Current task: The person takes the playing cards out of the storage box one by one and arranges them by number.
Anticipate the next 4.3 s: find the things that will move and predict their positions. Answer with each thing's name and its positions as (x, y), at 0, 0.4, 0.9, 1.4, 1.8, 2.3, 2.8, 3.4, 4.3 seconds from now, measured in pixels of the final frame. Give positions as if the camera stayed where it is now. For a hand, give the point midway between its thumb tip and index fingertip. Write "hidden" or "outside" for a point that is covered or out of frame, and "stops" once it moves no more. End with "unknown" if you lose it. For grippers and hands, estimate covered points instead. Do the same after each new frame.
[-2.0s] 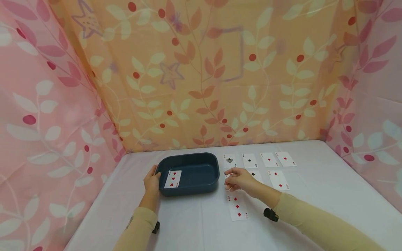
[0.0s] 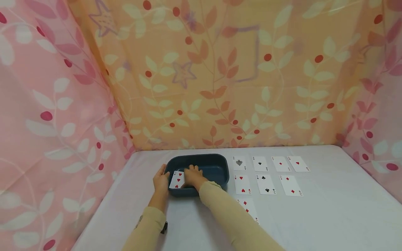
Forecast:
three of hearts playing card: (178, 180) (179, 180) (184, 178) (198, 171) (205, 172) (216, 175) (226, 178) (238, 181) hidden
right hand: (181, 182) (178, 180) (186, 172) (200, 163) (209, 164) (220, 166) (230, 169) (241, 171) unknown

